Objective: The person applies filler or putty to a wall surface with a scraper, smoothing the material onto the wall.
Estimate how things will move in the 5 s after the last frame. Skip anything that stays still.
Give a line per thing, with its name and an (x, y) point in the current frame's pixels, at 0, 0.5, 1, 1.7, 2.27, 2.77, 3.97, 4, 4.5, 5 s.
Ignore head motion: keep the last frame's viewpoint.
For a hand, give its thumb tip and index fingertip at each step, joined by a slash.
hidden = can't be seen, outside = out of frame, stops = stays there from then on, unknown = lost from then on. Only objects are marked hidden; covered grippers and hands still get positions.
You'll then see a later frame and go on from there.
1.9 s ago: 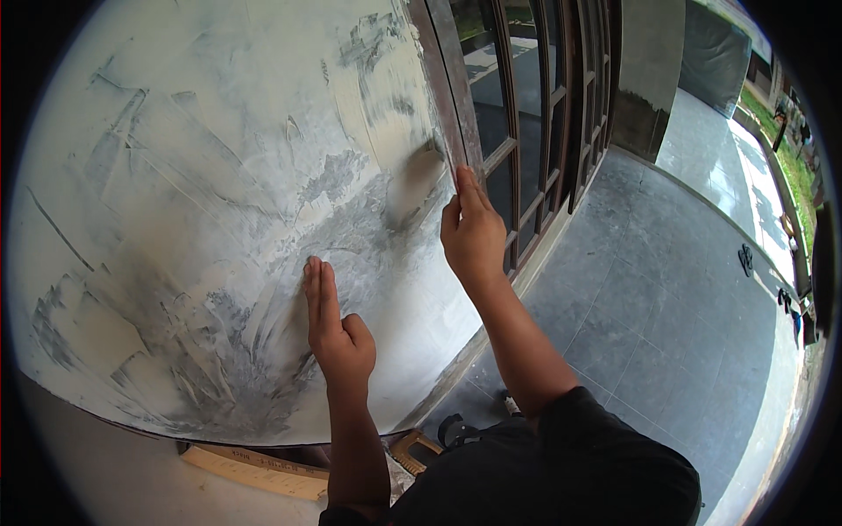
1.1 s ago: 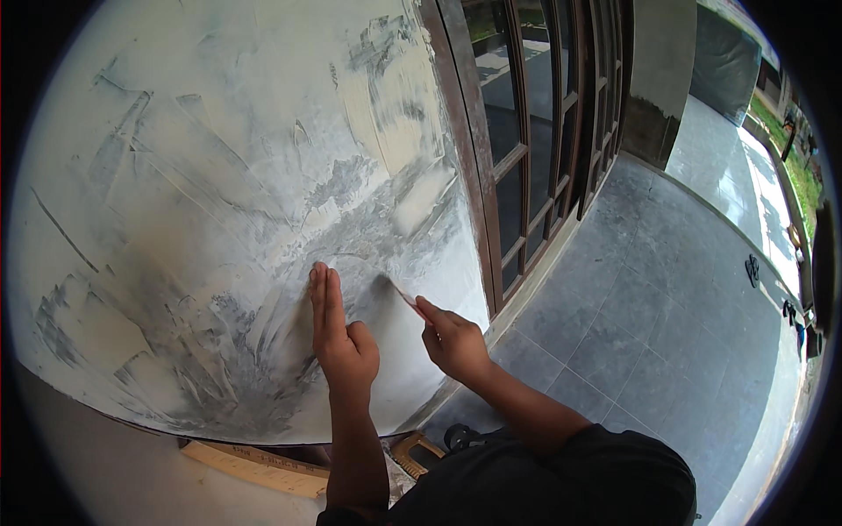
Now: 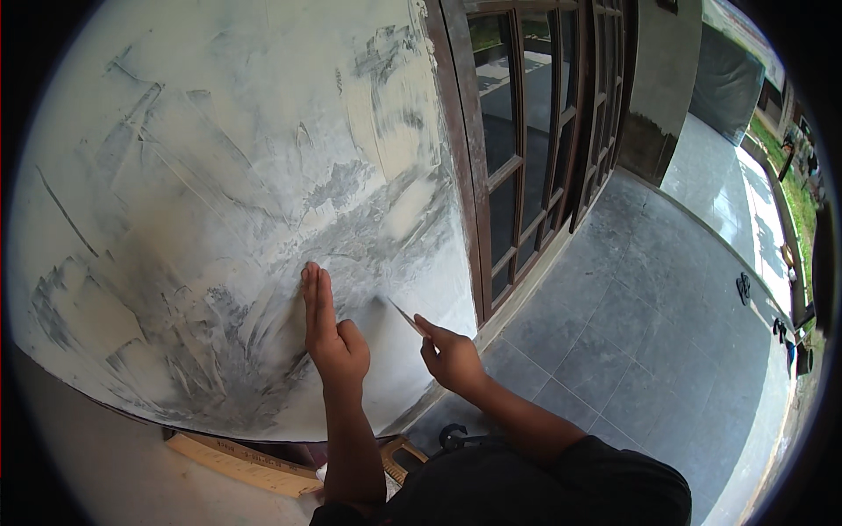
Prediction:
red plastic putty scraper: (409, 320) (465, 300) (440, 345) (404, 462) (386, 489) (372, 465) (388, 486) (389, 485) (384, 488) (390, 478)
right hand: (427, 344)/(421, 323) (485, 315)/(471, 299) (467, 347)/(445, 339) (418, 460)/(407, 457) (388, 486)/(386, 483) (370, 463)/(374, 459) (383, 482)/(390, 478) (383, 482)/(391, 478) (384, 485)/(381, 483) (387, 473)/(390, 471)

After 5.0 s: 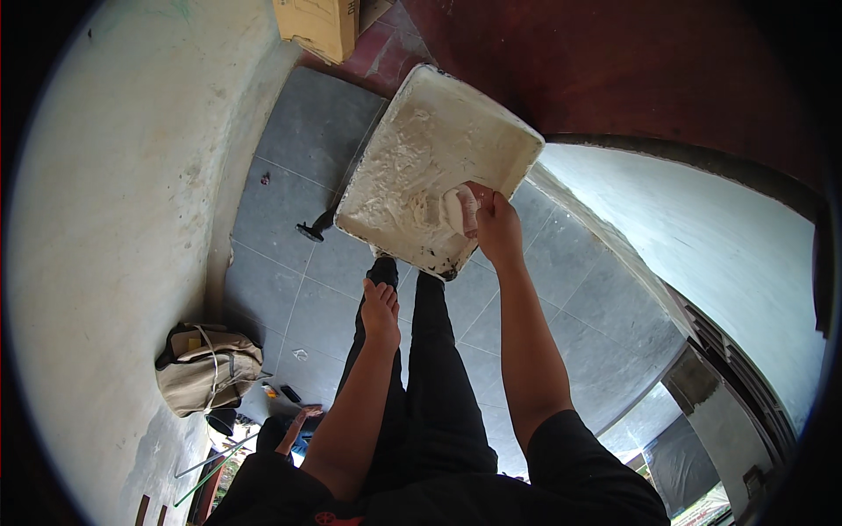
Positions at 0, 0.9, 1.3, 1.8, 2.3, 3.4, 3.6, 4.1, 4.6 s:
red plastic putty scraper: (466, 209) (452, 211) (460, 196) (469, 183) (446, 197) (445, 196) (436, 200) (460, 187) (456, 205)
left hand: (363, 280)/(384, 284) (353, 274)/(369, 273) (358, 272)/(374, 273) (354, 274)/(370, 274) stops
right hand: (479, 204)/(478, 202) (471, 202)/(459, 195) (462, 188)/(467, 183) (468, 178)/(481, 177) (447, 185)/(461, 182) (443, 194)/(458, 191) (450, 216)/(450, 199) (474, 205)/(467, 186) (465, 214)/(467, 204)

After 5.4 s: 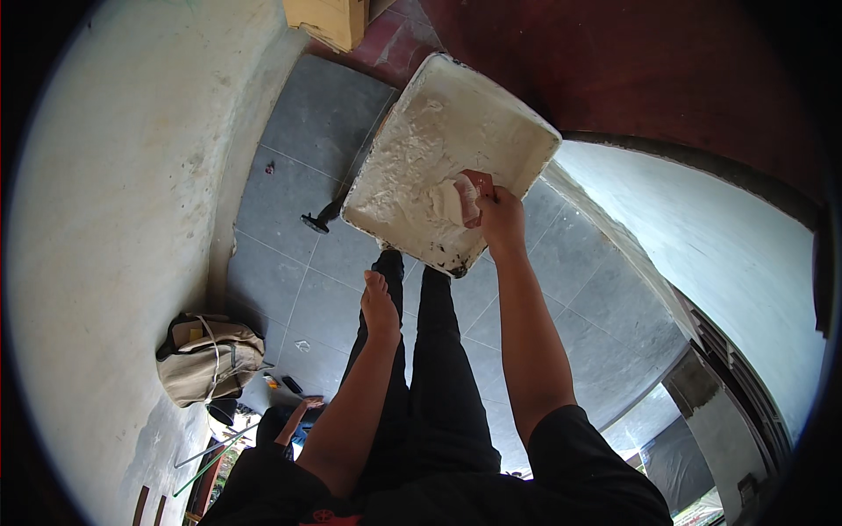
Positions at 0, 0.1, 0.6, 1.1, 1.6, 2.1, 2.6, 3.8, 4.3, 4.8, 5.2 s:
red plastic putty scraper: (463, 199) (466, 200) (475, 207) (519, 236) (690, 351) hidden hidden hidden hidden hidden hidden
left hand: (364, 270)/(377, 272) (362, 271)/(375, 273) (357, 273)/(367, 272) (299, 226)/(319, 208) (345, 117)/(415, 82) unknown
right hand: (480, 199)/(480, 196) (481, 203)/(479, 199) (496, 209)/(484, 197) (557, 242)/(540, 217) (697, 371)/(711, 329) unknown

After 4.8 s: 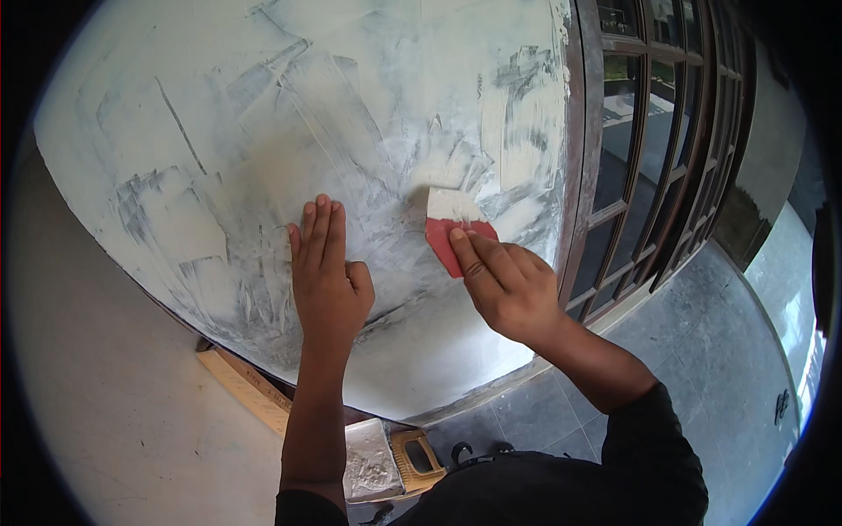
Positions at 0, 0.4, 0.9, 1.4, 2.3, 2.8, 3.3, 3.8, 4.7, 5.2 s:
red plastic putty scraper: (455, 229) (446, 264) (432, 252) (468, 199) (455, 256) (491, 260) (522, 237) (504, 173) (495, 223) (515, 205)
right hand: (477, 270)/(461, 231) (461, 299)/(443, 273) (444, 283)/(429, 261) (477, 240)/(462, 207) (467, 291)/(452, 265) (513, 274)/(504, 255) (523, 266)/(527, 249) (495, 210)/(506, 179) (486, 262)/(496, 231) (502, 239)/(516, 209)

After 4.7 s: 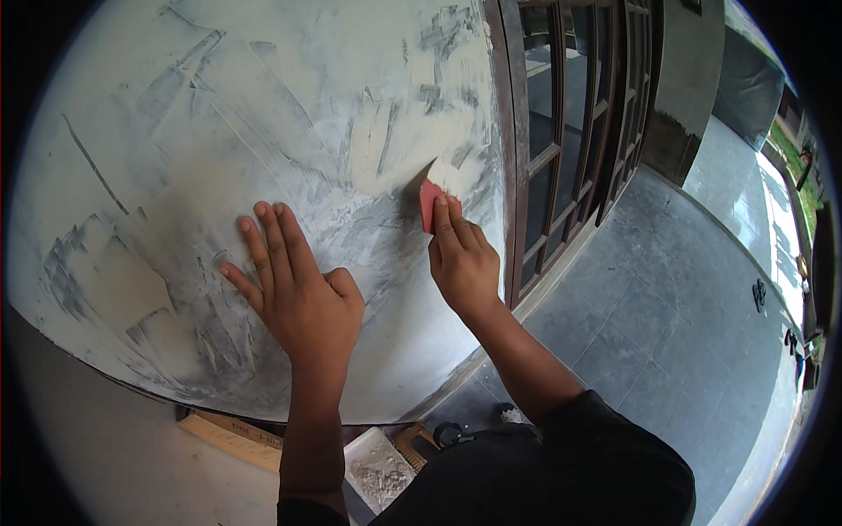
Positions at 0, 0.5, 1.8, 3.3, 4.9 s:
red plastic putty scraper: (439, 193) (454, 171) (400, 237) (404, 289) (421, 458)
left hand: (311, 276)/(280, 204) (318, 276)/(282, 205) (315, 276)/(276, 207) (316, 272)/(277, 201) outside
right hand: (440, 235)/(443, 200) (450, 207)/(456, 175) (398, 272)/(396, 240) (412, 321)/(408, 291) (435, 453)/(424, 451)

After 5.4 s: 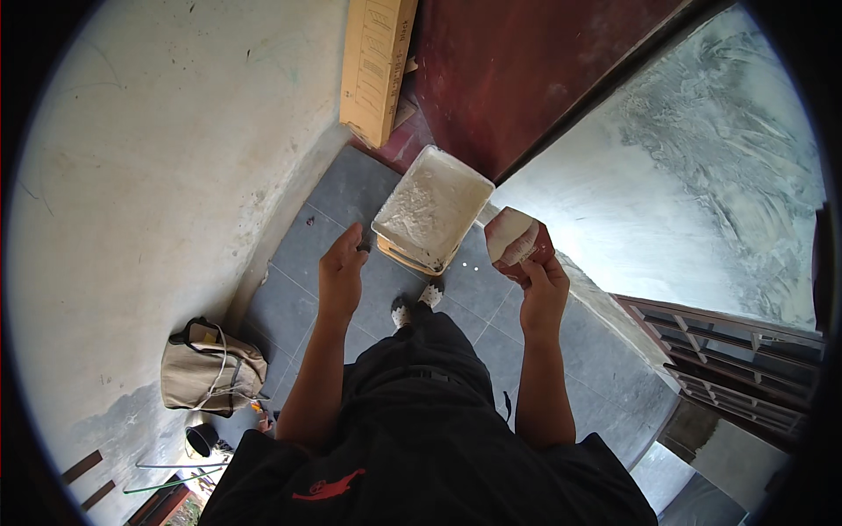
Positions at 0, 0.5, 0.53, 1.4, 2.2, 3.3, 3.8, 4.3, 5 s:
red plastic putty scraper: (517, 242) (468, 208) (467, 202) (441, 172) (422, 215) (414, 203) (416, 215) stops
left hand: (361, 254)/(357, 226) (368, 222)/(373, 227) (369, 220)/(375, 226) (374, 197)/(376, 208) (367, 195)/(370, 206) (361, 198)/(364, 207) unknown
right hand: (529, 259)/(522, 245) (476, 210)/(475, 205) (473, 206)/(472, 200) (450, 181)/(445, 175) (431, 225)/(425, 212) (427, 205)/(415, 200) (427, 219)/(414, 215) (426, 233)/(418, 223) (419, 234)/(418, 223)

